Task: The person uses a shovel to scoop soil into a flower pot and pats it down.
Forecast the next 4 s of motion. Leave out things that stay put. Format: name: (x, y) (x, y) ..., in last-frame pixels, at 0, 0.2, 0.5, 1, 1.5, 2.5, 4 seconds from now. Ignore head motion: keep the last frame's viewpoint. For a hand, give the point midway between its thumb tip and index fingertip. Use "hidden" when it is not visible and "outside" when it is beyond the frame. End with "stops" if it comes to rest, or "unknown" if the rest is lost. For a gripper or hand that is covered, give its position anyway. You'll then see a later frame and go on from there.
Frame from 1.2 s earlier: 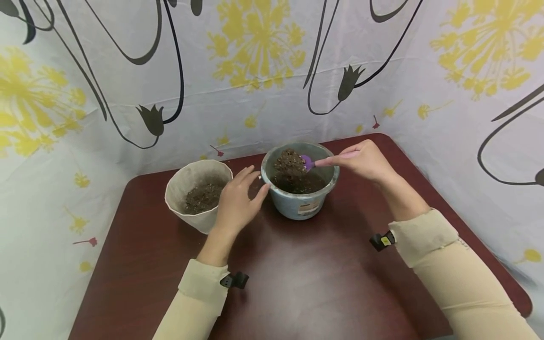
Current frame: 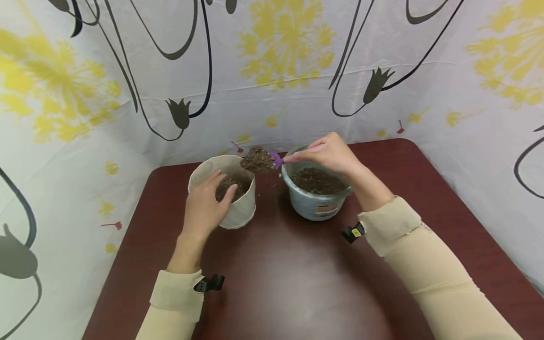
purple shovel with pink handle: (284, 160) (272, 162) (260, 165) (252, 168) (249, 165) (303, 154) (319, 176)
left hand: (236, 180) (222, 185) (208, 194) (206, 198) (206, 197) (258, 180) (300, 179)
right hand: (299, 159) (286, 160) (272, 166) (264, 167) (265, 170) (319, 157) (334, 178)

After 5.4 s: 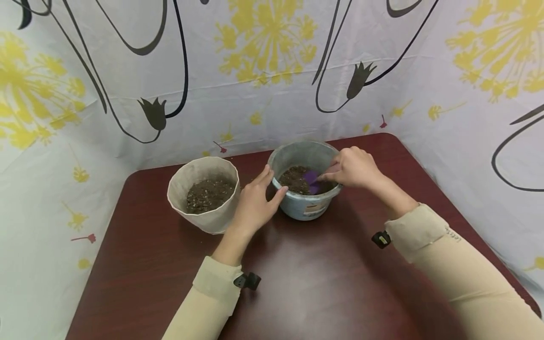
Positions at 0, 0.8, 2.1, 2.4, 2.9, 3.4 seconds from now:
purple shovel with pink handle: (320, 175) (320, 176) (334, 172) (332, 163) (307, 158) hidden
left hand: (285, 179) (285, 179) (286, 180) (280, 179) (252, 176) unknown
right hand: (330, 178) (329, 175) (347, 168) (343, 159) (319, 154) unknown

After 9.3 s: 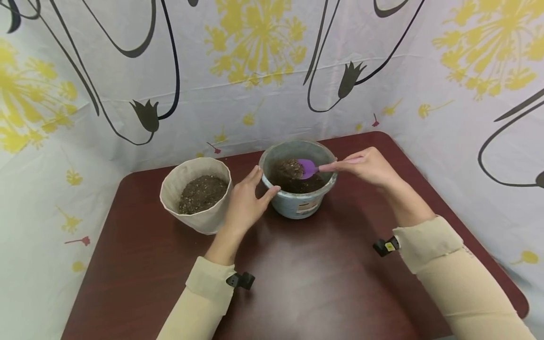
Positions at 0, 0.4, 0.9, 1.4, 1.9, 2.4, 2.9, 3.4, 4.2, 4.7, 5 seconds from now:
purple shovel with pink handle: (321, 168) (323, 169) (321, 163) (300, 157) (274, 158) (239, 167) (227, 168) (227, 175) (213, 194) (215, 194) (226, 176)
left hand: (275, 177) (276, 179) (271, 175) (244, 172) (212, 178) (187, 187) (180, 197) (181, 211) (199, 213) (204, 215) (203, 215)
right hand: (332, 166) (336, 166) (333, 160) (313, 155) (288, 155) (251, 165) (245, 168) (243, 176) (222, 193) (227, 185) (234, 176)

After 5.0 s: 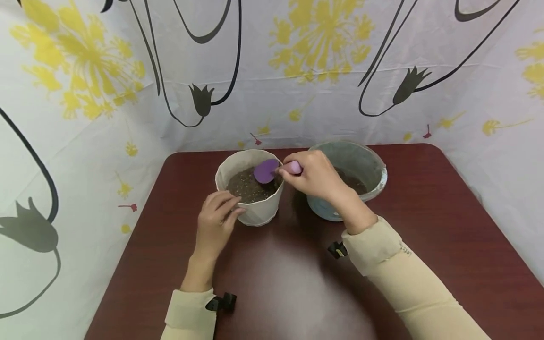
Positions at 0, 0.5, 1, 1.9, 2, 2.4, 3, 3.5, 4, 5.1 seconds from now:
purple shovel with pink handle: (278, 170) (278, 176) (275, 177) (276, 173) (271, 174) (281, 170) (280, 173) (281, 176) (279, 181) (287, 181)
white flower pot: (251, 187) (250, 187) (253, 188) (255, 187) (255, 187) (256, 188) (257, 186) (257, 187) (260, 189) (264, 188)
left hand: (250, 204) (252, 205) (249, 204) (258, 203) (260, 204) (258, 203) (261, 203) (254, 201) (271, 206) (258, 201)
right hand: (285, 171) (286, 175) (285, 176) (284, 172) (283, 173) (290, 167) (287, 171) (289, 170) (290, 185) (296, 176)

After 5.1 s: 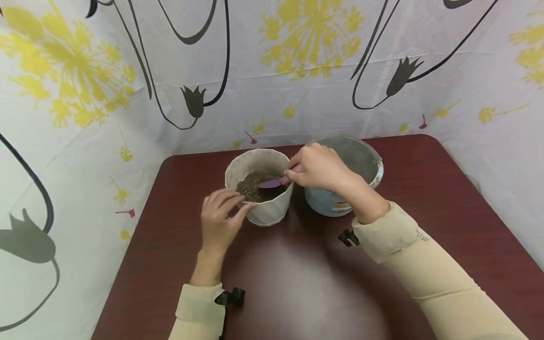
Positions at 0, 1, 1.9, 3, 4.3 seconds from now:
left hand: (254, 201) (260, 203) (274, 204) (273, 205) (253, 201)

